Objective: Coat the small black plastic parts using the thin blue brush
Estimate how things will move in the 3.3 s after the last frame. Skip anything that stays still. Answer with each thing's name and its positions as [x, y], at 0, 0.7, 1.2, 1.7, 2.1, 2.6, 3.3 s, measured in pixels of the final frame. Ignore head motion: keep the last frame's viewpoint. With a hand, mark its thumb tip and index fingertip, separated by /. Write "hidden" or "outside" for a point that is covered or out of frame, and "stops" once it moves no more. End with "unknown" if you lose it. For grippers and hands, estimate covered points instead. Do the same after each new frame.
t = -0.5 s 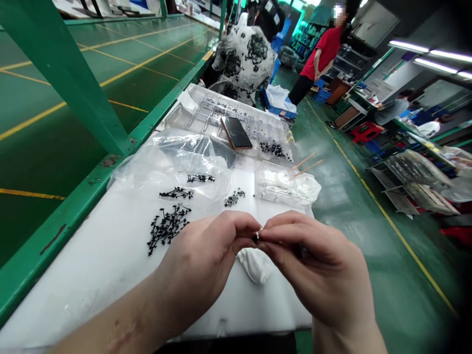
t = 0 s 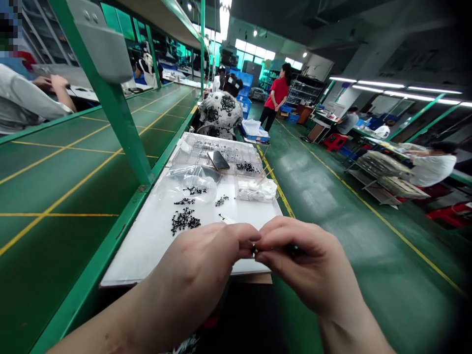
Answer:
thin blue brush: [295, 249] [350, 265] [289, 263] [277, 240] [274, 237] [277, 237] [277, 248]
small black plastic part: [254, 250] [265, 258] [249, 242] [248, 239] [247, 237] [246, 237] [250, 245]
left hand: [243, 250]/[261, 240] [248, 248]/[263, 255] [235, 249]/[247, 239] [229, 251]/[250, 235] [231, 247]/[241, 239] [232, 238]/[238, 229] [232, 247]/[249, 247]
right hand: [255, 255]/[255, 250] [287, 267]/[295, 265] [259, 253]/[251, 243] [246, 241]/[242, 237] [248, 243]/[249, 239] [245, 241]/[250, 237] [244, 250]/[257, 248]

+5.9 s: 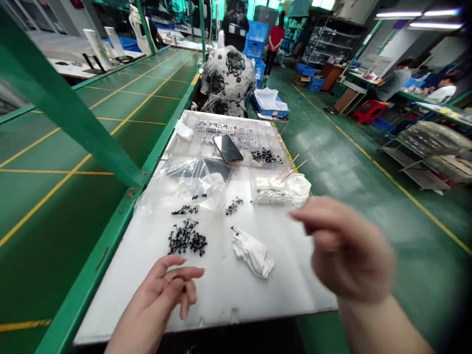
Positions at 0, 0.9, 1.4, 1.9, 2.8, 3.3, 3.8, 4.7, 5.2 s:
thin blue brush: hidden hidden [371, 338] outside outside [296, 235] [302, 268] outside outside
small black plastic part: hidden outside outside outside outside [194, 319] [195, 306] outside outside
left hand: [188, 271]/[181, 263] outside outside outside outside [190, 330]/[195, 339] [187, 312]/[194, 327] outside outside

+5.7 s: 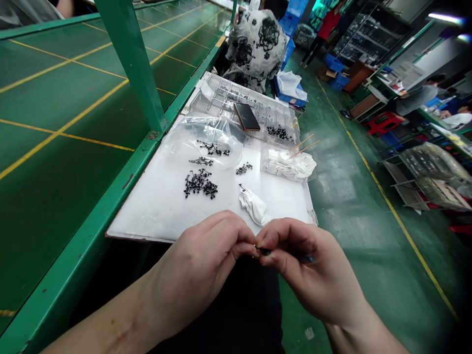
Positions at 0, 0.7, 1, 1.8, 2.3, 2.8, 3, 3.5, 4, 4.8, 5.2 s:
thin blue brush: [307, 259] [313, 237] [315, 227] [320, 238] [319, 247] [316, 254] [316, 255] [313, 256] [303, 182] hidden hidden
small black plastic part: [257, 251] [248, 239] [240, 220] [244, 226] [240, 229] [241, 238] [239, 238] [239, 240] [223, 220] [213, 200] [226, 215]
left hand: [247, 243]/[254, 254] [245, 226]/[244, 231] [238, 208]/[241, 218] [240, 219]/[238, 233] [235, 223]/[233, 229] [238, 232]/[232, 234] [238, 231]/[230, 235] [237, 232]/[232, 236] [223, 208]/[216, 219] [209, 194]/[212, 201] [221, 209]/[223, 214]
right hand: [258, 255]/[263, 252] [249, 253]/[255, 249] [300, 215]/[289, 212] [420, 224]/[356, 250] [402, 232]/[356, 258] [402, 237]/[358, 266] [407, 241]/[359, 271] [414, 237]/[356, 269] [310, 168]/[300, 173] [247, 171]/[246, 174] [258, 194]/[261, 195]

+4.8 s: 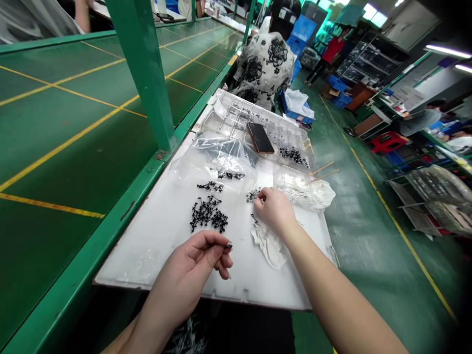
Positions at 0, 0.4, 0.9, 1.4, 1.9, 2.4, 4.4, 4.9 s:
small black plastic part: [228, 247] [251, 288] [299, 340] [289, 323] [285, 338] outside hidden hidden
small black plastic part: [254, 217] [254, 217] [254, 217] [254, 217] [254, 217] [254, 217] [260, 209] [272, 256]
left hand: [224, 241]/[225, 246] [245, 280]/[245, 281] [284, 340]/[298, 342] [275, 331]/[291, 336] [271, 340]/[288, 349] [266, 346]/outside unknown
right hand: [260, 199]/[259, 202] [281, 241]/[286, 245] [318, 353]/[316, 351] [302, 344]/[296, 336] [295, 352]/outside outside [258, 212]/[257, 210] [272, 253]/[264, 246]

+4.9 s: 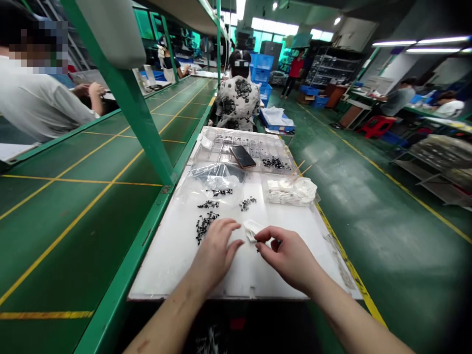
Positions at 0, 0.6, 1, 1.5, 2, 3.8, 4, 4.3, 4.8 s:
thin blue brush: hidden hidden hidden hidden [287, 249] hidden [318, 182] [315, 224] [301, 257]
small black plastic part: [257, 245] [224, 228] [223, 232] [235, 243] [257, 260] hidden [239, 240] [249, 242] [252, 263]
left hand: [238, 238]/[240, 225] [212, 226]/[213, 224] [210, 227]/[211, 226] [241, 245]/[241, 234] [246, 243]/[247, 247] unknown
right hand: [257, 243]/[252, 240] [226, 232]/[223, 230] [220, 233]/[220, 224] [240, 245]/[233, 248] [257, 254]/[249, 251] unknown

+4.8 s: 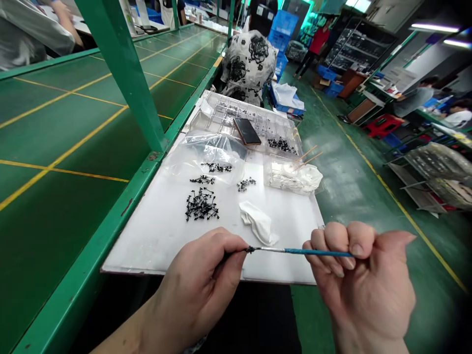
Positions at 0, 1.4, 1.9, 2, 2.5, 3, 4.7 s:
thin blue brush: [310, 252] hidden [315, 272] [317, 280] [303, 265] [304, 260] [335, 222]
small black plastic part: [249, 250] [223, 227] [250, 260] [250, 264] [253, 268] [253, 263] [242, 237]
left hand: [237, 254]/[250, 256] [215, 231]/[223, 231] [238, 268]/[251, 270] [240, 274]/[254, 278] [235, 272]/[261, 272] [238, 265]/[260, 268] [233, 237]/[239, 244]
right hand: [416, 228]/[359, 262] [252, 189]/[251, 191] [253, 265]/[249, 262] [253, 271]/[247, 264] [247, 283]/[245, 257] [250, 268]/[248, 251] [414, 198]/[361, 227]

